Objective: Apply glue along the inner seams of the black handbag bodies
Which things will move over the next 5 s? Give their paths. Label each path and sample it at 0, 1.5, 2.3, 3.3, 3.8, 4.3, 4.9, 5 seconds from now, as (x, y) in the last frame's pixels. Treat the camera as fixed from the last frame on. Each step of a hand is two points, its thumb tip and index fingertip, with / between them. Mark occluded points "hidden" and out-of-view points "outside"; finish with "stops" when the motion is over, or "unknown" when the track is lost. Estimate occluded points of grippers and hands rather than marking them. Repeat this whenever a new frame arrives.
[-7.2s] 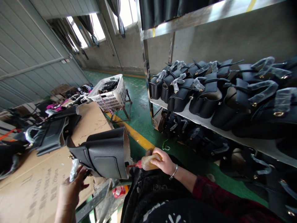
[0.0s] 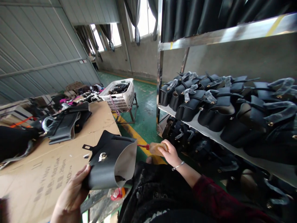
glue bottle with red nozzle: (156, 149) (155, 146) (155, 150) (155, 160) (157, 157) (156, 159) (157, 169) (159, 167)
left hand: (97, 165)/(95, 165) (94, 167)/(91, 165) (94, 167)/(91, 166) (94, 168)/(90, 166) (95, 167)/(93, 166) (97, 168)/(95, 167) (99, 169)/(98, 167) (99, 171)/(98, 168)
right hand: (159, 147)/(161, 147) (156, 144)/(158, 145) (158, 148)/(159, 147) (157, 157)/(159, 156) (160, 155)/(162, 155) (158, 156)/(160, 156) (160, 166)/(162, 165) (160, 163)/(162, 163)

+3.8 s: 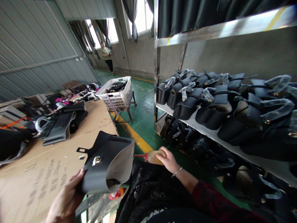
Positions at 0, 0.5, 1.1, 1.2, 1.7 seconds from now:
glue bottle with red nozzle: (154, 157) (153, 159) (154, 169) (156, 167) (154, 169)
left hand: (89, 170)/(87, 169) (91, 171)/(89, 170) (93, 172)/(93, 169) (93, 174)/(93, 170) (97, 177)/(97, 170)
right hand: (156, 155)/(159, 155) (154, 156)/(157, 156) (157, 166)/(158, 165) (157, 163)/(159, 162) (155, 166)/(157, 164)

